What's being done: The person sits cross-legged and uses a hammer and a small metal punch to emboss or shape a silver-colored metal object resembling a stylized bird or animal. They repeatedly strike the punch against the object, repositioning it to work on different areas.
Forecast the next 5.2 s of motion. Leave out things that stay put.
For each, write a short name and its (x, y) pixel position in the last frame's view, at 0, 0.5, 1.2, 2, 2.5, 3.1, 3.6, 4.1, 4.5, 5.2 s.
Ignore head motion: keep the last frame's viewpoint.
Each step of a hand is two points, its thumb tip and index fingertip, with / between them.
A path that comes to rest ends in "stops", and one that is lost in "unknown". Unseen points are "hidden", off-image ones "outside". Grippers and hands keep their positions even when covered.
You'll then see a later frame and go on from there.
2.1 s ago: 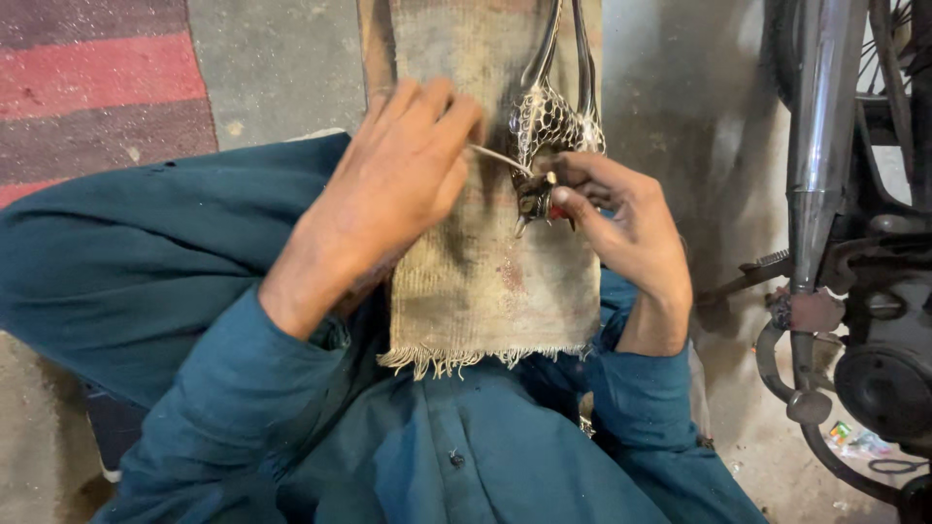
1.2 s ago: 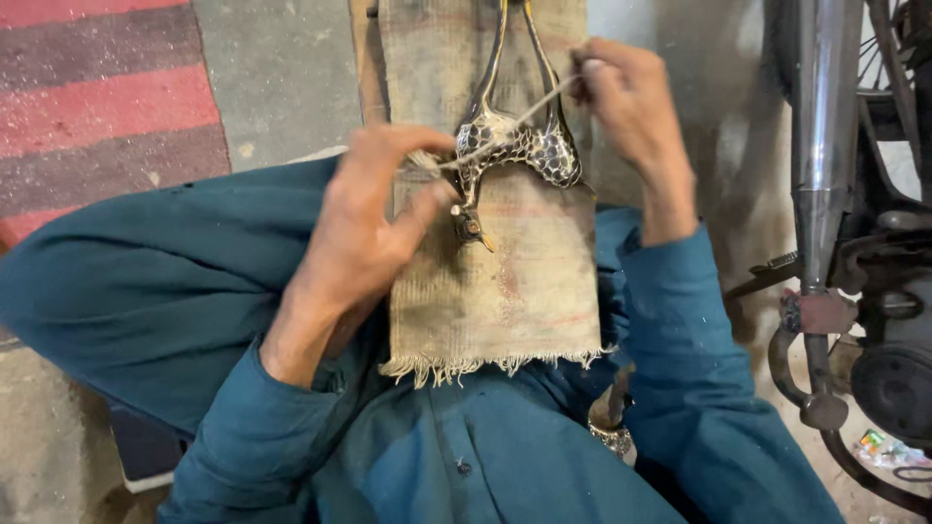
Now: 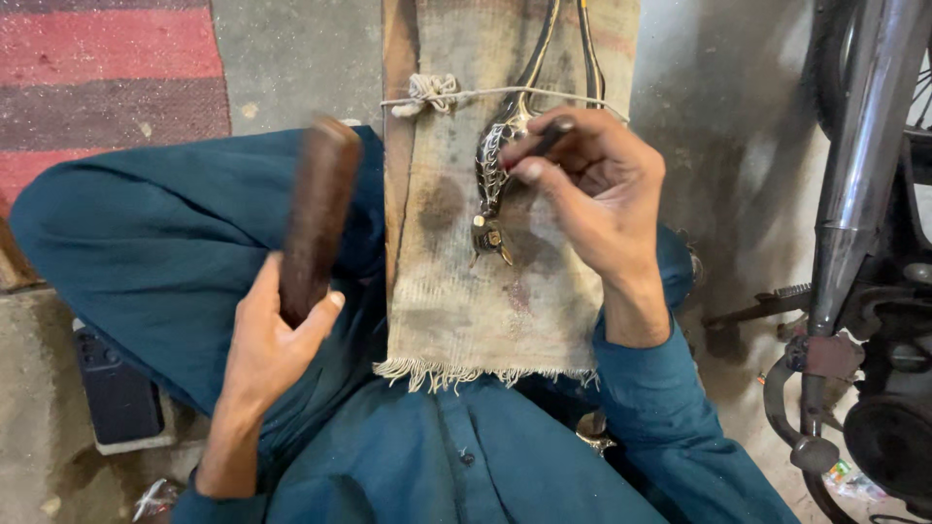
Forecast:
patterned metal giraffe figurine: (497, 157) (490, 177) (490, 167) (495, 172) (493, 173) (491, 175) (494, 182) (493, 187) (491, 176) (491, 179)
dark wooden mallet stick: (313, 240) (284, 185) (244, 94) hidden (268, 84) (302, 87) (368, 43) (386, 41) (391, 107) (379, 105)
metal punch with red band: (537, 147) (514, 143) (517, 140) (522, 143) (518, 145) (518, 146) (515, 141) (517, 141) (524, 141) (514, 146)
left hand: (335, 298)/(314, 279) (324, 241)/(288, 195) (290, 137)/(331, 34) (312, 119)/(363, 18) (314, 104)/(373, 8) (319, 69)/(389, 25) (323, 85)/(405, 4) (324, 78)/(410, 2) (323, 156)/(369, 29) (314, 118)/(364, 42)
right hand: (524, 162)/(537, 121) (505, 154)/(514, 112) (503, 152)/(517, 112) (505, 152)/(519, 114) (505, 154)/(518, 115) (507, 157)/(517, 115) (511, 155)/(515, 130) (515, 152)/(514, 119) (512, 153)/(522, 117) (507, 156)/(513, 118)

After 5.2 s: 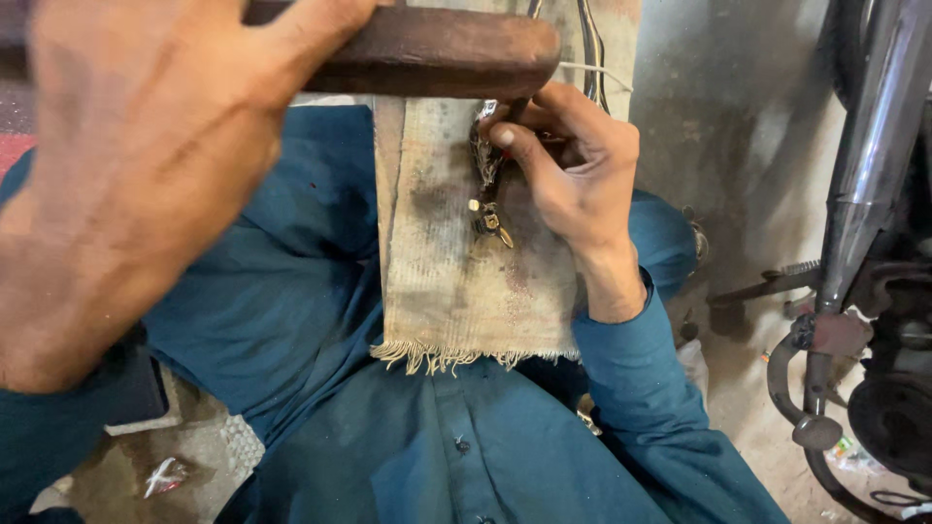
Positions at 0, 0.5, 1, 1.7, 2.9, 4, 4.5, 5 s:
patterned metal giraffe figurine: (486, 153) (520, 123) (521, 168) (539, 188) (533, 187) (512, 169) (508, 176) (508, 162)
dark wooden mallet stick: (328, 51) (317, 149) (349, 218) (362, 179) (374, 148) (370, 112) (337, 143) (330, 138)
metal punch with red band: (510, 116) (571, 76) (541, 117) (550, 137) (543, 141) (528, 111) (509, 130) (518, 101)
left hand: (296, 88)/(343, 1) (299, 212)/(289, 110) (372, 280)/(325, 207) (371, 209)/(348, 122) (312, 184)/(352, 115) (346, 180)/(333, 74) (307, 176)/(319, 86) (328, 202)/(293, 100)
right hand: (503, 128)/(509, 87) (558, 91)/(563, 56) (533, 130)/(536, 104) (538, 149)/(547, 116) (539, 150)/(538, 123) (519, 125)/(517, 99) (504, 137)/(500, 114) (518, 109)/(510, 77)

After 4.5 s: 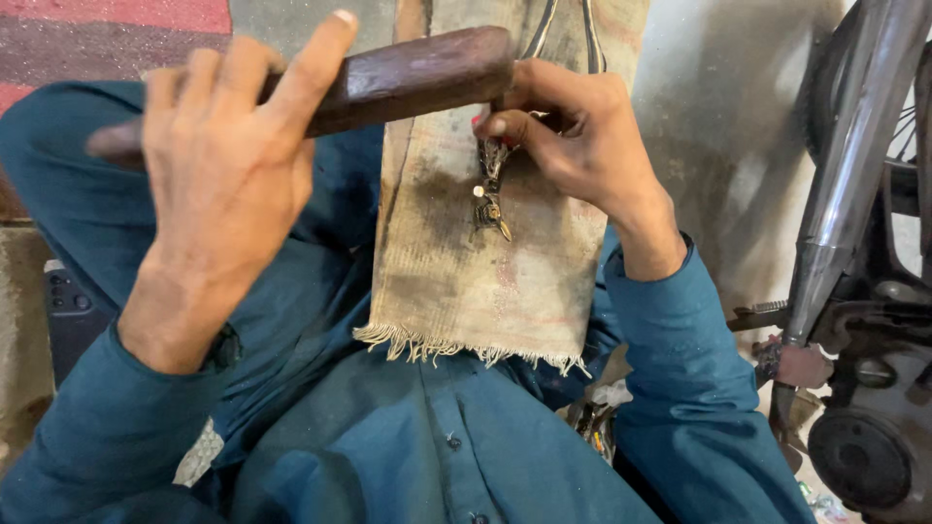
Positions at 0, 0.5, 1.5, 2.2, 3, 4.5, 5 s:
patterned metal giraffe figurine: (492, 154) (494, 143) (498, 144) (499, 143) (500, 143) (502, 141) (516, 162)
dark wooden mallet stick: (335, 95) (329, 90) (344, 66) (331, 54) (331, 58) (319, 55) (244, 118)
metal punch with red band: (498, 112) (509, 87) (508, 82) (509, 86) (504, 88) (485, 75) (533, 112)
left hand: (301, 128)/(325, 29) (318, 156)/(299, 43) (309, 118)/(334, 6) (308, 105)/outside (297, 90)/outside (304, 121)/(303, 15) (388, 199)/(335, 117)
right hand: (492, 119)/(491, 96) (508, 95)/(503, 64) (502, 97)/(509, 71) (505, 99)/(502, 64) (501, 96)/(489, 65) (490, 93)/(482, 60) (530, 127)/(527, 97)

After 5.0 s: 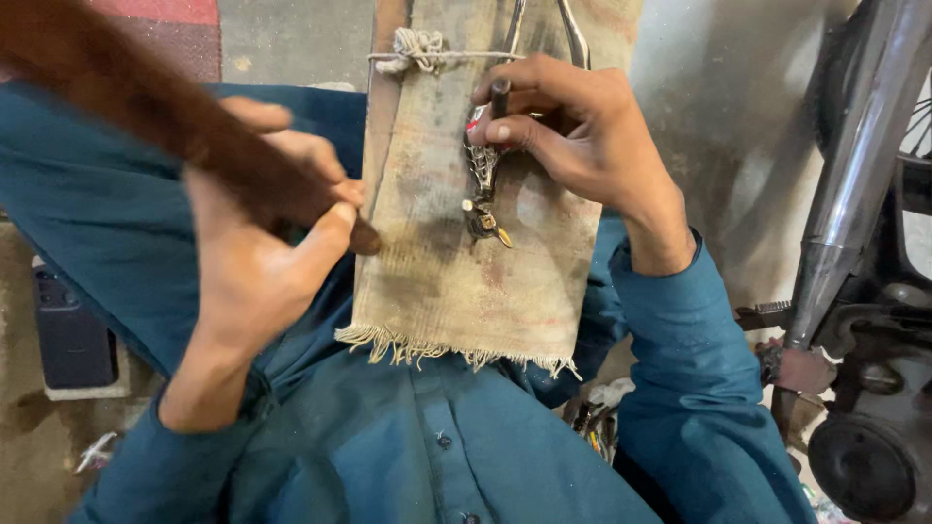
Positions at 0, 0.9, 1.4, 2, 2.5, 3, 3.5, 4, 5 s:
patterned metal giraffe figurine: (484, 162) (487, 167) (491, 178) (487, 180) (511, 98) (439, 83) (399, 96) (392, 110) (412, 136)
dark wooden mallet stick: (167, 119) (320, 105) (338, 138) (316, 131) (313, 173) (286, 175) (244, 173) outside outside
metal punch with red band: (498, 109) (501, 124) (484, 133) (481, 132) (627, 45) (500, 14) (457, 50) (449, 79) (471, 117)
left hand: (339, 203)/(271, 117) (303, 164)/(289, 81) (291, 174)/(303, 72) (279, 165)/(271, 75) (305, 239)/(299, 157) (274, 225)/(273, 153) (242, 220)/(243, 175) (213, 120)/(139, 22) outside
right hand: (495, 125)/(490, 93) (498, 134)/(498, 103) (489, 150)/(479, 125) (506, 142)/(488, 121) (609, 53)/(633, 17) (482, 31)/outside (441, 59)/(458, 25) (431, 84)/(451, 51) (454, 126)/(473, 92)

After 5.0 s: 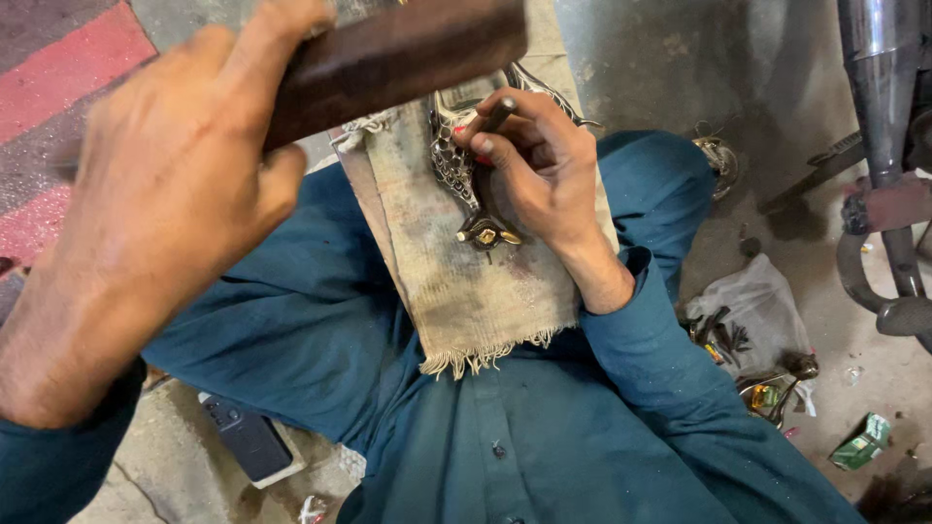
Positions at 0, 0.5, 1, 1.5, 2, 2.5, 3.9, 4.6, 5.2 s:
dark wooden mallet stick: (328, 84) (356, 40) (319, 90) (324, 81) (358, 50) (330, 77) (371, 63) (376, 53) (394, 43)
left hand: (282, 146)/(305, 21) (266, 83)/outside (258, 137)/(315, 7) (276, 102)/(320, 12) (280, 103)/outside (270, 93)/(313, 6) (295, 134)/(334, 14) (281, 68)/outside (295, 98)/outside

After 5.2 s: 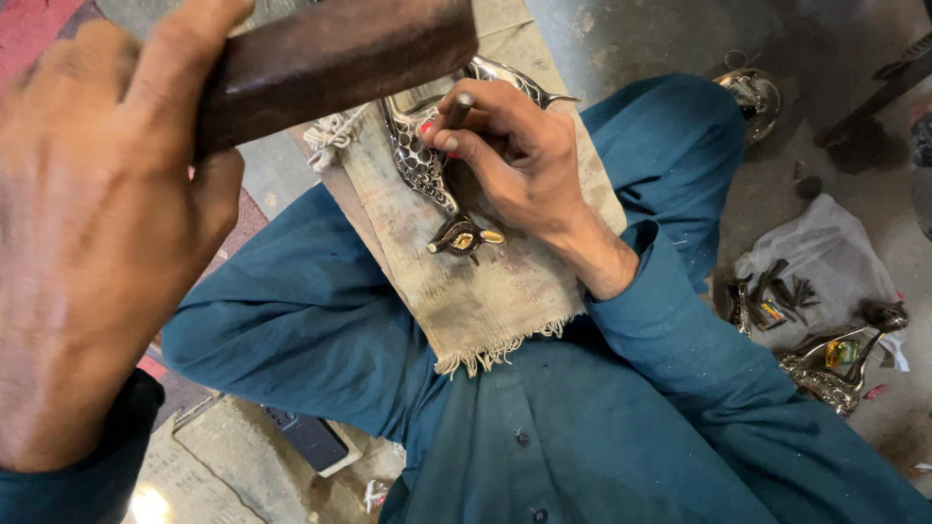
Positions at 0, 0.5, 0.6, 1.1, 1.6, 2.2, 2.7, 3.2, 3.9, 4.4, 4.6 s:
patterned metal giraffe figurine: (419, 160) (417, 163) (416, 162) (417, 161) (416, 160) (415, 162) (416, 162) (447, 106) (434, 122) (419, 132) (419, 132)
dark wooden mallet stick: (277, 80) (273, 95) (287, 84) (278, 102) (273, 93) (263, 102) (236, 108) (345, 286) (260, 424) (260, 424) (319, 333)
metal punch with red band: (454, 119) (449, 123) (452, 118) (450, 124) (452, 120) (449, 126) (447, 124) (623, 37) (552, 146) (553, 65) (526, 46)
left hand: (216, 146)/(233, 16) (188, 137)/(236, 40) (200, 138)/(234, 48) (214, 128)/(241, 23) (193, 133)/(223, 56) (208, 123)/(225, 44) (180, 158)/(204, 74) (350, 325)/(327, 268) (426, 242)/(355, 181) (381, 256)/(283, 189) (385, 303)/(320, 247)
right hand: (452, 133)/(446, 98) (453, 132)/(442, 95) (452, 132)/(441, 95) (450, 133)/(440, 102) (447, 137)/(438, 116) (449, 137)/(437, 112) (447, 138)/(443, 109) (622, 35)/(622, 32) (527, 161)/(552, 153) (550, 65)/(540, 55) (543, 29)/(519, 25)

